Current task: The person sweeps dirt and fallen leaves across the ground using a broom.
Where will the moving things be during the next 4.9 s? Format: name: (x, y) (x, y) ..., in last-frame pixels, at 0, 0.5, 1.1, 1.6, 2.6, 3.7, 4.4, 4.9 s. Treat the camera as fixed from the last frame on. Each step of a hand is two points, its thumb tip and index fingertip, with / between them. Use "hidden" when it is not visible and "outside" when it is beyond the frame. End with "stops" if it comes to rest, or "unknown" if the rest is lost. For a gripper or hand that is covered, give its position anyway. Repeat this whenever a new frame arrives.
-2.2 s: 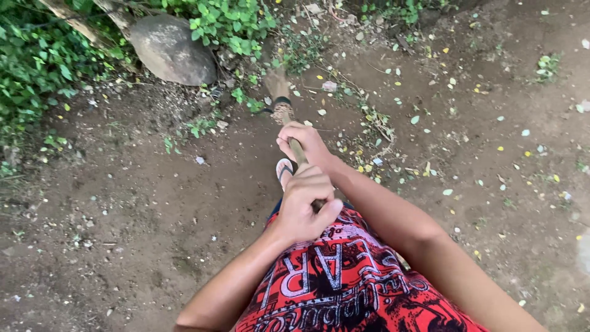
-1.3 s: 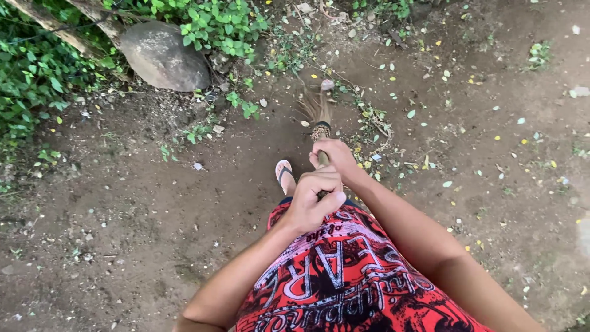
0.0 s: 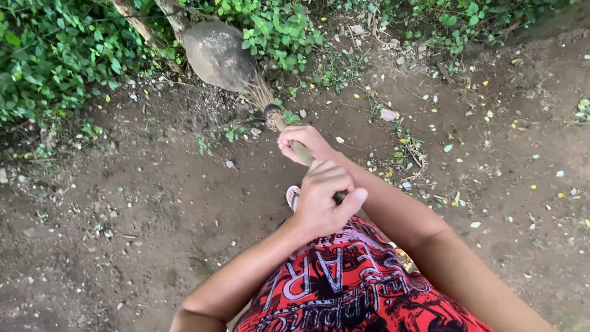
stick broom with wooden handle: (293, 143) (304, 128) (360, 137) (418, 151) (375, 81) (447, 168) (431, 125) (380, 63)
pile of leaves and twigs: (407, 150) (407, 150) (407, 150) (407, 150) (407, 150) (444, 156) stops
pale pink scrap of litter: (389, 115) (389, 115) (389, 115) (389, 115) (389, 115) (507, 142) (462, 163) (462, 163)
left hand: (364, 192)/(345, 197) (363, 168)/(351, 172) (423, 190)/(404, 189) (474, 214)/(454, 210) (419, 131)/(402, 130) (465, 194)/(440, 201) (471, 196)/(431, 195) (421, 113)/(404, 112)
right hand: (281, 147)/(286, 144) (295, 135)/(301, 134) (344, 141)/(349, 140) (392, 150)/(398, 151) (353, 89)/(359, 88) (412, 170)/(417, 167) (384, 126)/(398, 132) (354, 72)/(362, 73)

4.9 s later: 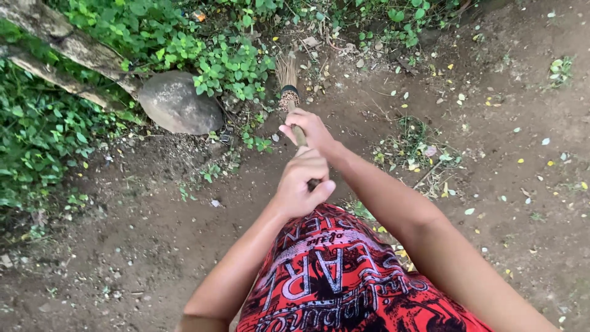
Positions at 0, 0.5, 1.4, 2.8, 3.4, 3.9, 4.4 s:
stick broom with wooden handle: (295, 126) (311, 120) (386, 167) (338, 164) (398, 215) (381, 197) (418, 213)
pile of leaves and twigs: (417, 152) (417, 152) (442, 170) (447, 173) (447, 173) (447, 173) (470, 185)
left hand: (333, 185)/(318, 185) (328, 162)/(320, 163) (361, 196)/(352, 202) (365, 218)/(351, 215) outside/(406, 319) (416, 266)/(399, 261) (411, 279)/(393, 271)
right hand: (282, 129)/(290, 127) (302, 125)/(308, 123) (366, 172)/(373, 168) (318, 163)/(327, 162) (361, 200)/(371, 201) (352, 188)/(364, 187) (384, 197)/(395, 199)

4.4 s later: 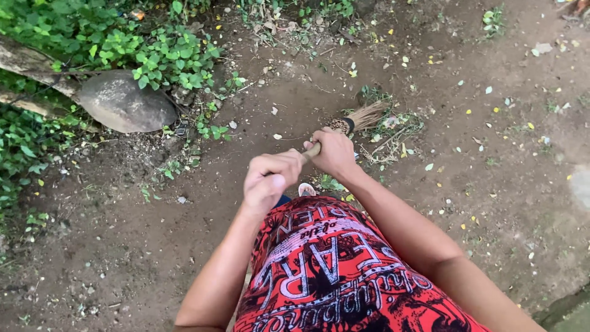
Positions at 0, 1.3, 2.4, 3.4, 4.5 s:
stick broom with wooden handle: (319, 146) (229, 94) (265, 107) (395, 143) (313, 136)
pile of leaves and twigs: (389, 127) (344, 92) (344, 92) (423, 127) (391, 128)
left hand: (280, 183)/(282, 189) (205, 129)/(203, 137) (262, 125)/(245, 139) (419, 252)/(375, 252) (369, 184)/(340, 188)
right hand: (305, 146)/(316, 147) (223, 113)/(233, 108) (253, 129)/(272, 125) (346, 137)/(365, 147) (290, 150)/(310, 145)

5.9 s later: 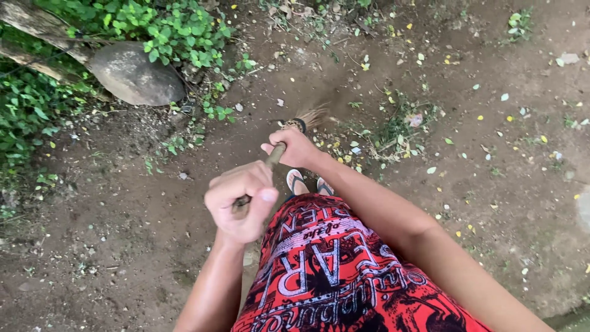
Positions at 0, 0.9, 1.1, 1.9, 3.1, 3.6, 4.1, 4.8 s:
stick broom with wooden handle: (281, 147) (235, 120) (231, 110) (243, 90) outside outside (340, 50) (317, 101)
left hand: (274, 185)/(261, 202) (214, 145)/(197, 162) (209, 139)/(192, 157) (235, 105)/(217, 120) outside outside (358, 69)/(335, 80) (306, 163)/(288, 167)
right hand: (264, 148)/(285, 149) (228, 125)/(249, 129) (225, 117)/(247, 118) (234, 106)/(254, 108) outside (283, 25)/(303, 21) (325, 73)/(341, 74) (301, 109)/(320, 113)

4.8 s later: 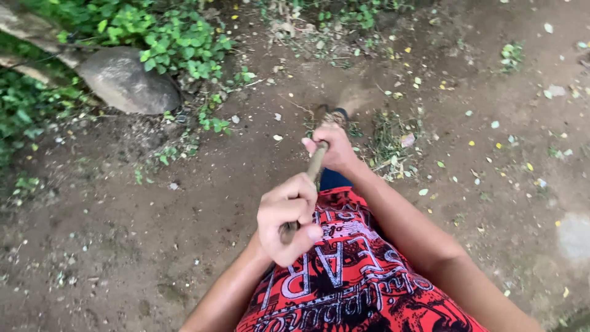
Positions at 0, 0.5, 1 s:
stick broom with wooden handle: (324, 145) (276, 156) (350, 184)
left hand: (318, 229)/(297, 227) (335, 204)/(311, 213) (402, 243)/(389, 247)
right hand: (303, 141)/(322, 146) (258, 164)/(269, 157) (327, 193)/(338, 185)

